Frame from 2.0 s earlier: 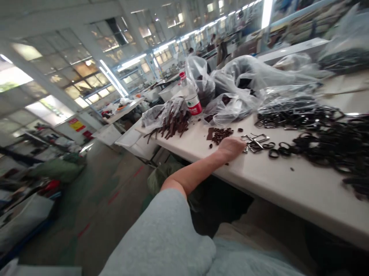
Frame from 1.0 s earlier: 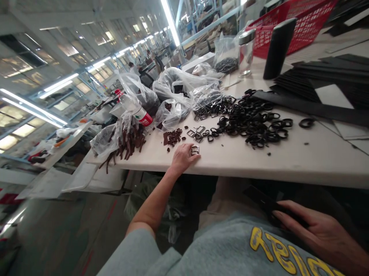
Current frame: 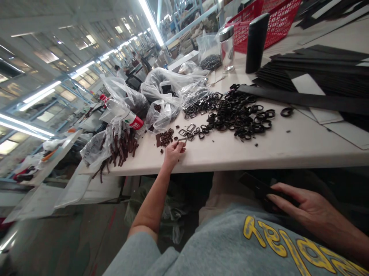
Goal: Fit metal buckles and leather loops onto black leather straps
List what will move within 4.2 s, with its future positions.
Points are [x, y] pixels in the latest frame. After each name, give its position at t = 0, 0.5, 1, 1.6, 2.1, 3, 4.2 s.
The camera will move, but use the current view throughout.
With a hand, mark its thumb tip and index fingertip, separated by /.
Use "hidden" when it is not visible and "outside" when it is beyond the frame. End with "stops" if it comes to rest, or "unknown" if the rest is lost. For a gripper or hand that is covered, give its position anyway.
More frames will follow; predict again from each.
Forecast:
black leather strap: [268, 192] [272, 172] [273, 180] [272, 178] [275, 180] [298, 188] [278, 185]
metal buckle: [182, 143] [231, 154] [254, 165] [255, 170] [262, 173] [292, 184] [278, 183]
left hand: [183, 141]/[186, 146] [228, 149]/[230, 154] [252, 161]/[253, 162] [258, 170]/[251, 164] [266, 178]/[257, 168] [286, 181]/[276, 172] [274, 182]/[266, 176]
right hand: [269, 196]/[264, 195] [276, 177]/[269, 175] [278, 180]/[277, 187] [270, 187]/[266, 188] [277, 185]/[271, 183] [287, 195]/[277, 186] [276, 194]/[275, 198]

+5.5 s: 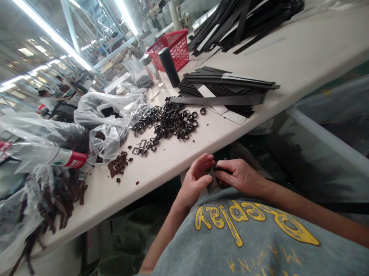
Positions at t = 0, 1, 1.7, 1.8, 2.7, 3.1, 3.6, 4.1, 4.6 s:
black leather strap: [218, 172] [214, 131] [212, 123] [212, 123] [210, 124] [206, 121] [206, 124] [207, 125] [208, 127]
black leather loop: hidden hidden hidden hidden [185, 136] [196, 139] [206, 144] [211, 149] [214, 150]
left hand: [211, 177]/[210, 159] [209, 167]/[210, 171] [223, 158]/[224, 159] [225, 156]/[226, 159] [188, 137]/[187, 137] [196, 142]/[194, 146] [207, 150]/[202, 144] [210, 152]/[210, 149] [212, 155]/[211, 148]
right hand: [213, 172]/[219, 180] [215, 144]/[215, 147] [218, 152]/[209, 155] [218, 149]/[211, 152] [219, 149]/[214, 154] [209, 145]/[210, 152] [212, 150]/[213, 157] [215, 154]/[217, 161] [214, 156]/[217, 162]

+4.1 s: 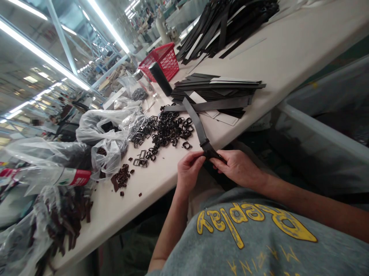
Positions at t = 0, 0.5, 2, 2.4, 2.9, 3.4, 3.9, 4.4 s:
black leather strap: [199, 130] [201, 133] [198, 133] [195, 133] [197, 135] [190, 141] [195, 145] [184, 144]
black leather loop: [206, 154] [209, 154] [213, 159] [210, 152] [212, 156] hidden hidden hidden
left hand: [205, 158]/[205, 153] [208, 159]/[206, 153] [210, 165]/[213, 165] [210, 159]/[207, 149] [192, 143]/[202, 143] [210, 147]/[213, 144] [215, 157]/[220, 151] [218, 165]/[228, 162]
right hand: [211, 158]/[215, 165] [211, 160]/[215, 166] [210, 165]/[209, 167] [210, 159]/[212, 166] [215, 159]/[217, 168] [215, 156]/[217, 163] [215, 159]/[213, 164] [221, 163]/[209, 165]

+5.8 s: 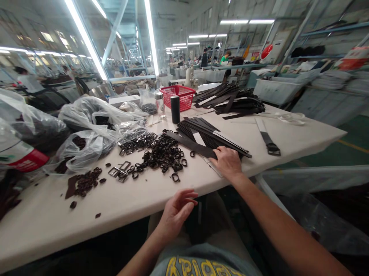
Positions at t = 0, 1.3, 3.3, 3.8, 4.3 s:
black leather strap: hidden [175, 173] [216, 164] [221, 156] [221, 155]
white strip: [260, 124] [260, 124] hidden [218, 123] [183, 125]
left hand: [192, 202]/[193, 192] [184, 174]/[182, 177] [216, 181]/[215, 183] [217, 180]/[218, 179] [221, 182]/[214, 181]
right hand: [210, 157]/[213, 154] [263, 147]/[268, 141] unknown

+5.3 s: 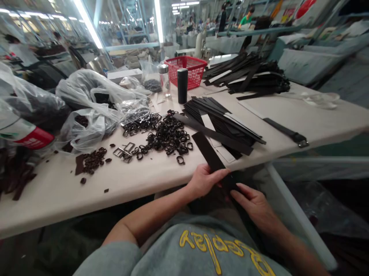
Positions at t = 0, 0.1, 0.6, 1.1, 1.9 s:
black leather strap: [214, 161] [209, 179] [199, 204] [195, 204] [200, 201]
left hand: [230, 170]/[228, 175] [211, 172]/[212, 175] [188, 199]/[187, 195] [188, 198]/[186, 189] [202, 217]/[199, 219]
right hand: [230, 191]/[225, 194] [233, 203]/[233, 212] [203, 209]/[200, 194] [191, 207]/[193, 199] [200, 200]/[202, 203]

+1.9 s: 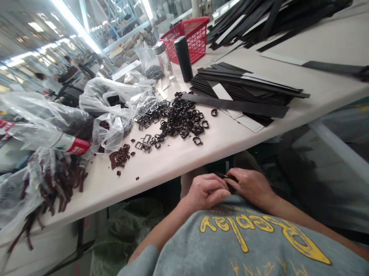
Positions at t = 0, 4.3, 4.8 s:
black leather strap: [227, 178] [221, 176] [225, 168]
left hand: [230, 192]/[227, 195] [148, 151]/[149, 143] [144, 149]/[144, 146]
right hand: [227, 177]/[230, 180] [221, 184]/[221, 183] [223, 173]/[222, 177]

